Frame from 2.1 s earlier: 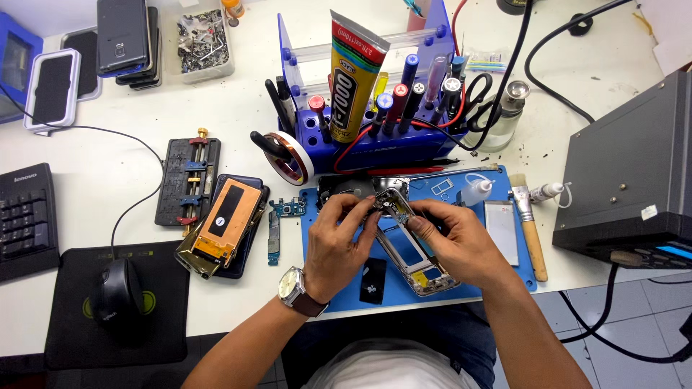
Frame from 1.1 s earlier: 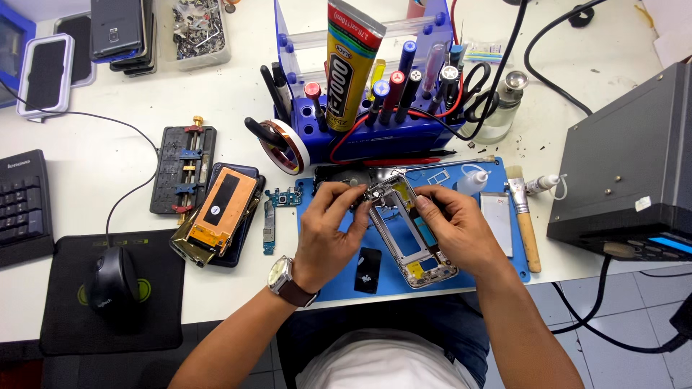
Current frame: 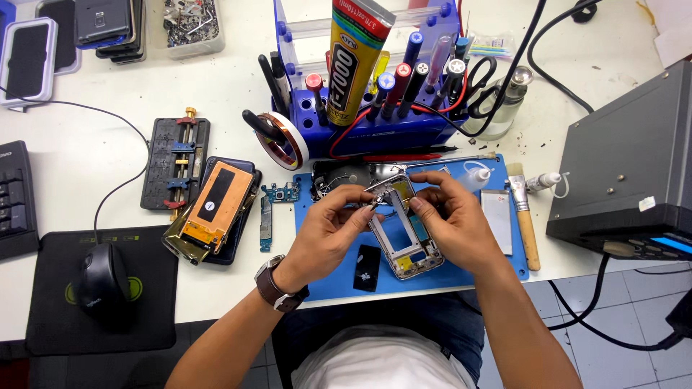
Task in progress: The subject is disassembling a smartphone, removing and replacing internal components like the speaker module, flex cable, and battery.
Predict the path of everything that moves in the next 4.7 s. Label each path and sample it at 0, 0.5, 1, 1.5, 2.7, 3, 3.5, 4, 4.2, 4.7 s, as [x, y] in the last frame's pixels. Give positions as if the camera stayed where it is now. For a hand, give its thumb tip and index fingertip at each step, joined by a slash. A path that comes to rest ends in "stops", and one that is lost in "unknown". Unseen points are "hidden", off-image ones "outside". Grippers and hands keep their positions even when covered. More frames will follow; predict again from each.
silver phone midframe: [403, 227] [400, 228] [397, 223] [404, 230] [400, 243] stops
small circuit board with flex cable: [376, 201] [374, 198] [368, 198] [338, 195] [333, 200] [322, 209] [317, 210] [327, 208] [335, 204] [337, 202]
left hand: [371, 209]/[378, 199] [370, 206]/[376, 197] [364, 205]/[371, 196] [335, 193]/[347, 185] [331, 211]/[334, 204] [327, 207]/[326, 204] [329, 208]/[327, 206] [326, 215]/[330, 197] [310, 206]/[325, 191] [323, 206]/[328, 191]
right hand: [414, 200]/[410, 177] [404, 205]/[399, 194] [405, 215]/[410, 176] [413, 198]/[415, 177] [352, 192]/[338, 197] [347, 198]/[333, 206] [347, 201]/[333, 209] [355, 202]/[347, 208] [366, 198]/[355, 204] [367, 199]/[357, 202]

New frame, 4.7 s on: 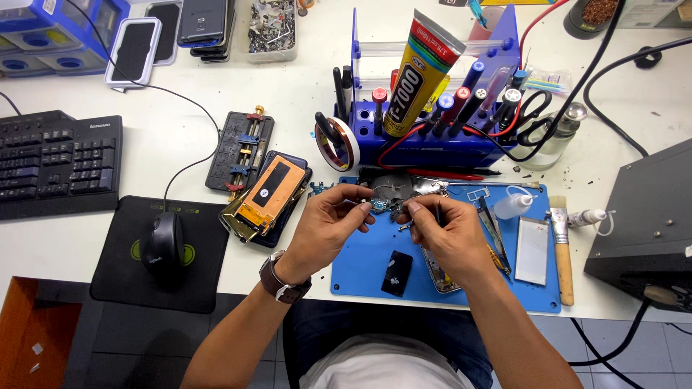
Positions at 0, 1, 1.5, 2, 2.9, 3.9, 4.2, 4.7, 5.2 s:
silver phone midframe: [438, 249] [438, 249] [435, 241] [439, 230] [421, 219] [412, 216] [409, 218] [410, 221] [408, 230]
left hand: [369, 205]/[376, 193] [368, 204]/[375, 201] [373, 210]/[379, 199] [386, 203]/[382, 192] [395, 204]/[402, 195] [396, 215]/[405, 199] [394, 217]/[402, 201] [396, 222]/[405, 206] [398, 238]/[407, 221]
right hand: [410, 205]/[400, 207] [404, 209]/[397, 194] [428, 218]/[433, 206] [423, 242]/[435, 244] [445, 205]/[436, 209] [435, 209]/[428, 219] [430, 210]/[427, 209] [434, 199]/[444, 183] [422, 189]/[418, 186]

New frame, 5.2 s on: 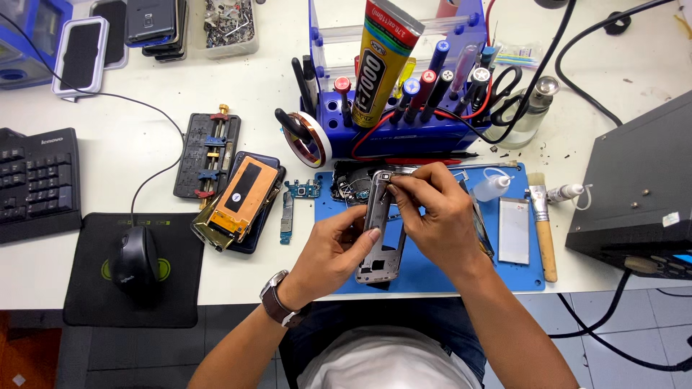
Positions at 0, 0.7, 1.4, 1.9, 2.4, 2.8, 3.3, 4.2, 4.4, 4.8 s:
silver phone midframe: [383, 227] [387, 212] [391, 220] [390, 212] [389, 221] [393, 232] [392, 231] [376, 229] stops
left hand: [375, 233]/[383, 215] [385, 234]/[390, 211] [386, 233]/[390, 212] [388, 238]/[393, 206] [390, 239]/[394, 221] [382, 237]/[390, 220] [378, 229]/[390, 214] [364, 195]/[373, 195] stops
right hand: [395, 181]/[390, 179] [400, 184]/[401, 182] [401, 181]/[399, 181] [406, 187]/[403, 183] [406, 188]/[405, 191] [412, 185]/[408, 187] [414, 187]/[413, 175] [416, 183]/[408, 180] [403, 191]/[398, 186] [385, 197]/[380, 192]

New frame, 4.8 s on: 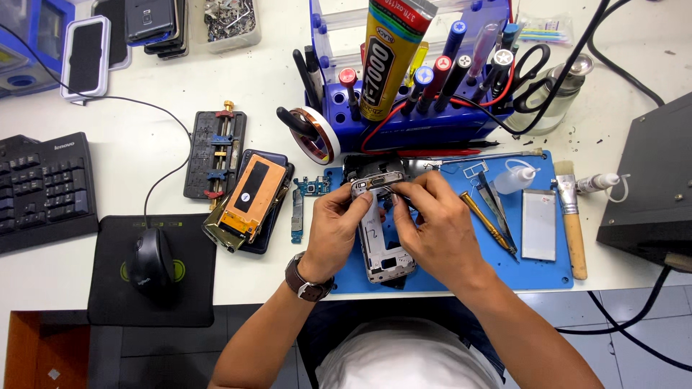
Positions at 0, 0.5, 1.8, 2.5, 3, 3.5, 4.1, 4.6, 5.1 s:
silver phone midframe: [382, 227] [383, 228] [381, 230] [387, 235] stops
left hand: [373, 195]/[379, 193] [374, 194]/[380, 198] [370, 198]/[378, 204] [377, 210]/[388, 203] [376, 213]/[390, 205] [381, 213]/[392, 209] stops
right hand: [396, 194]/[391, 190] [395, 191]/[391, 186] [385, 201]/[379, 199] [384, 195]/[377, 186] [387, 197]/[383, 196] [392, 192]/[385, 200] [396, 194]/[386, 204] [395, 197]/[391, 204] [389, 207]/[386, 211]

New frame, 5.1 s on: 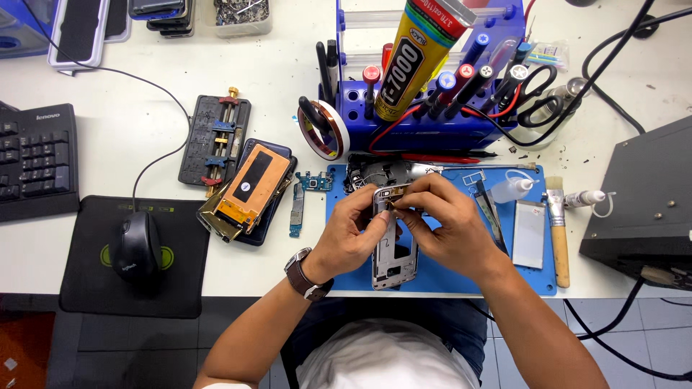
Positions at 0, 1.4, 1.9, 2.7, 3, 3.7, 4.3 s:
silver phone midframe: [394, 236] [395, 242] [383, 239] [424, 240] [427, 240] [435, 226] [444, 221]
left hand: [385, 212]/[398, 211] [390, 212]/[401, 200] [382, 189]/[397, 191] [445, 185]/[449, 206] [448, 189]/[455, 208] [443, 193]/[457, 199] [421, 203]/[437, 199]
right hand: [397, 205]/[395, 208] [405, 192]/[401, 184] [408, 182]/[401, 170] [468, 190]/[458, 183] [464, 196]/[457, 190] [465, 203]/[466, 204] [449, 217]/[438, 215]

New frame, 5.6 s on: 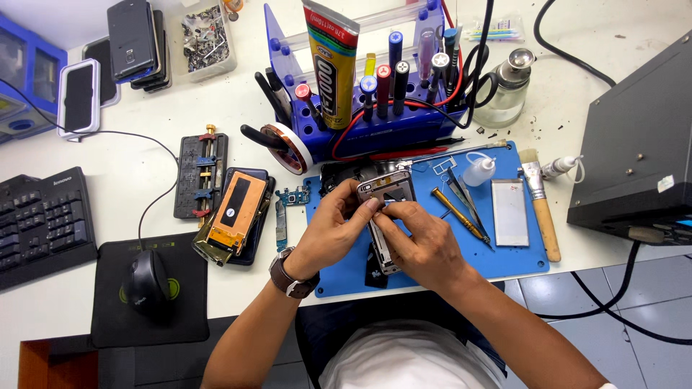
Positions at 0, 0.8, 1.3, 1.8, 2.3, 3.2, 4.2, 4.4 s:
silver phone midframe: [387, 220] [389, 220] [393, 224] [395, 226] [395, 227] [394, 226] [394, 225] [372, 225]
left hand: [375, 199]/[379, 200] [363, 196]/[374, 199] [374, 198]/[384, 202] [375, 199]/[387, 200] [376, 199]/[387, 198] [375, 200]/[385, 195] [373, 201]/[383, 202] [348, 193]/[364, 197]
right hand: [385, 219]/[373, 215] [393, 220]/[386, 219] [391, 200]/[383, 196] [391, 202]/[386, 201] [393, 205]/[389, 208] [402, 205]/[397, 206] [407, 195]/[410, 200] [420, 187]/[418, 190]

